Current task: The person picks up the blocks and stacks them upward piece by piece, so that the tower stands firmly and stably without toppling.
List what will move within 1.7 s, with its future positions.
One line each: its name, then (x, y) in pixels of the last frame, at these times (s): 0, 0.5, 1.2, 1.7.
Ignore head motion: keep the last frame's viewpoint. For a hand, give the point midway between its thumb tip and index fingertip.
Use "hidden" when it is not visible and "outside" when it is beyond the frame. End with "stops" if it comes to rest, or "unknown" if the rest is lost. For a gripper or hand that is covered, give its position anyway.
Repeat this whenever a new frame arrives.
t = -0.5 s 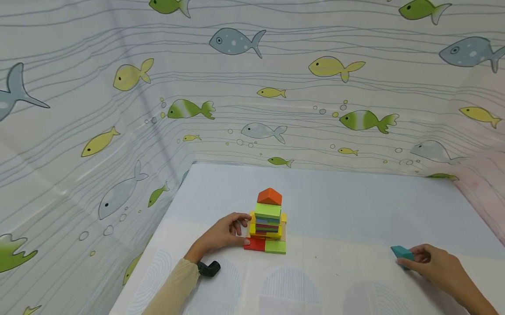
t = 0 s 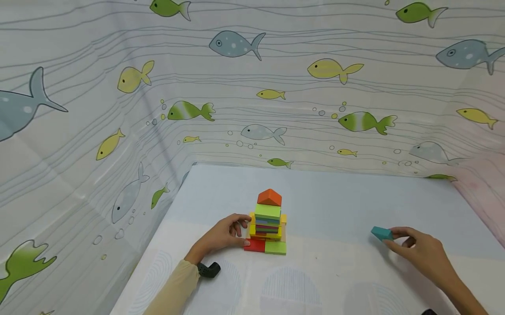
teal triangular block: (382, 234) (353, 218) (304, 205) (275, 208)
right hand: (386, 238) (356, 221) (307, 210) (275, 213)

